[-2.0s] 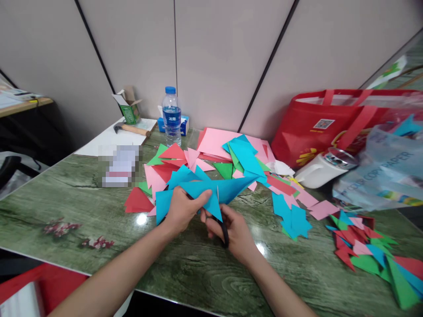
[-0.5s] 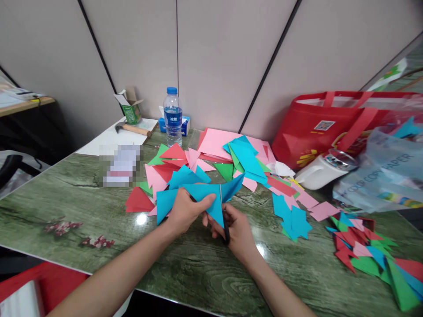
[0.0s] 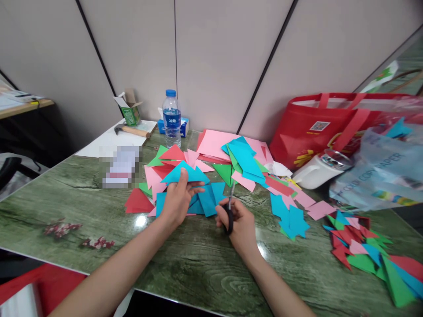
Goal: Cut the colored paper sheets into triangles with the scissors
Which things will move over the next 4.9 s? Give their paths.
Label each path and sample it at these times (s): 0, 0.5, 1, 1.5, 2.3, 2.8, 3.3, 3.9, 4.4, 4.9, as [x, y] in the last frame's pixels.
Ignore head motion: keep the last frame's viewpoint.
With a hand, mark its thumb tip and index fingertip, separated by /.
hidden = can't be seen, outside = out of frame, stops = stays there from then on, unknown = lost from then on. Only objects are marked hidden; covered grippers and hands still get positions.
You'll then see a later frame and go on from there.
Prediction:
black-handled scissors: [229, 210] [232, 207] [234, 206] [234, 206] [245, 202] [248, 202] [240, 206] [229, 211] [225, 215] [224, 215]
blue paper sheet: [211, 197] [211, 197] [214, 199] [217, 200] [220, 204] [223, 209] [227, 212] [207, 170] [216, 178] [215, 178]
left hand: [190, 169]/[198, 180] [209, 186]/[209, 188] [212, 191]/[211, 192] [218, 197]/[220, 198] [212, 188]/[210, 181] [218, 197]/[213, 207] [221, 212]/[226, 202] [207, 185]/[206, 174] [212, 193]/[213, 184] [211, 193]/[214, 183]
right hand: [216, 206]/[221, 206] [219, 205]/[228, 197] [219, 204]/[230, 196] [221, 204]/[230, 197] [229, 202]/[234, 193] [233, 199]/[237, 191] unknown

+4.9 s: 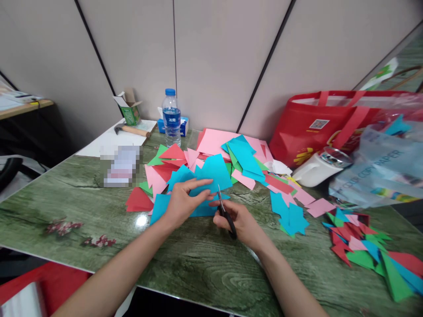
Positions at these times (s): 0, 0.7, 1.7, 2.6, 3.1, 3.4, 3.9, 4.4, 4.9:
blue paper sheet: [214, 176] [215, 177] [215, 178] [216, 181] [216, 180] [216, 180] [215, 185] [214, 190] [214, 190]
left hand: [211, 191]/[213, 181] [211, 192]/[214, 183] [210, 193]/[214, 184] [216, 198]/[220, 189] [216, 198]/[219, 189] [215, 198]/[219, 189] [210, 188]/[216, 185] [211, 193]/[216, 188] [212, 195]/[217, 189]
right hand: [211, 220]/[208, 209] [211, 224]/[208, 210] [209, 220]/[210, 213] [209, 222]/[215, 210] [209, 220]/[214, 213] [209, 217]/[215, 215] [210, 216]/[216, 214] [210, 224]/[216, 215] [211, 216]/[220, 215]

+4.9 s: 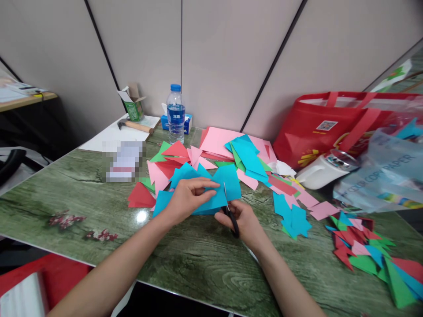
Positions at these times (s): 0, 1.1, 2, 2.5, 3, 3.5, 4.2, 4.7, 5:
blue paper sheet: [218, 188] [217, 190] [212, 192] [215, 198] [215, 202] [215, 202] [215, 206] stops
small blue paper offcut: hidden hidden [227, 179] [234, 184] stops
left hand: [215, 193]/[221, 187] [215, 192]/[220, 187] [215, 188]/[215, 176] [220, 196]/[222, 181] [221, 198]/[225, 184] [221, 199]/[224, 187] [222, 202]/[226, 190] stops
right hand: [214, 215]/[223, 214] [211, 215]/[221, 216] [219, 224]/[214, 197] [213, 221]/[216, 210] [211, 223]/[219, 215] [211, 221]/[220, 216] [213, 223]/[221, 212] [213, 221]/[222, 214] [213, 219]/[224, 215]

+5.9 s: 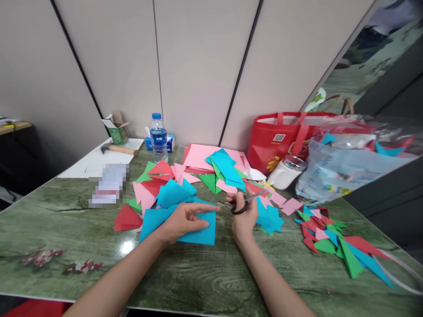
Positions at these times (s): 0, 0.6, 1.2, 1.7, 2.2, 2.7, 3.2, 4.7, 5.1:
black-handled scissors: [244, 202] [224, 189] [219, 190] [249, 202] [225, 205] [219, 210] [221, 209] [204, 227] [204, 227]
blue paper sheet: [200, 225] [178, 205] [165, 194] stops
small blue paper offcut: [260, 209] [269, 225] stops
green paper sheet: [211, 181] [209, 181] [197, 189] [200, 186] [205, 191] [205, 188] [205, 185] [195, 182] [195, 182]
left hand: [211, 224]/[218, 209] [203, 216]/[212, 212] [200, 199]/[200, 192] [193, 192]/[192, 201] [207, 205]/[206, 213] [203, 201]/[199, 215] [205, 204]/[203, 214] [196, 198]/[194, 204] [196, 198]/[194, 204]
right hand: [241, 194]/[246, 187] [218, 189]/[220, 185] [205, 193]/[211, 188] [238, 197]/[240, 197] [208, 202]/[214, 198] [202, 212]/[209, 207] [204, 210]/[213, 205] [190, 238]/[192, 229] [191, 235]/[192, 229]

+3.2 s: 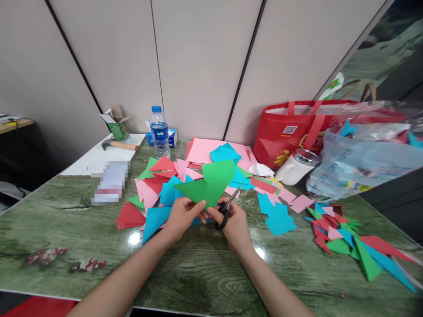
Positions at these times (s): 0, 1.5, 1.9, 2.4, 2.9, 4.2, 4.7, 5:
black-handled scissors: [226, 208] [208, 228] stops
green paper sheet: [210, 184] [197, 180] [197, 181] [197, 181] [197, 181] [197, 179] [198, 185] [198, 185]
left hand: [210, 202]/[207, 213] [199, 196]/[197, 202] [200, 196]/[197, 202] [200, 197]/[197, 202] [200, 197]/[196, 203] [201, 197]/[199, 206] [204, 200]/[201, 210] [203, 199]/[201, 211]
right hand: [208, 209]/[217, 203] [194, 240]/[196, 229] [194, 237]/[195, 229] [194, 237]/[196, 229] [193, 235]/[197, 230] [191, 233]/[198, 225] stops

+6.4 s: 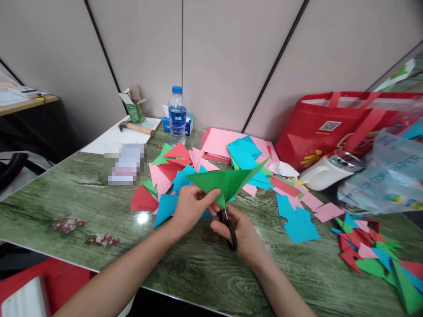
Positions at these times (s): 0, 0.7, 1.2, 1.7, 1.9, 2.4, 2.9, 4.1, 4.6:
green paper sheet: [225, 182] [224, 182] [224, 183] [225, 185] [225, 184] [224, 185] [232, 190] [227, 189] [227, 189]

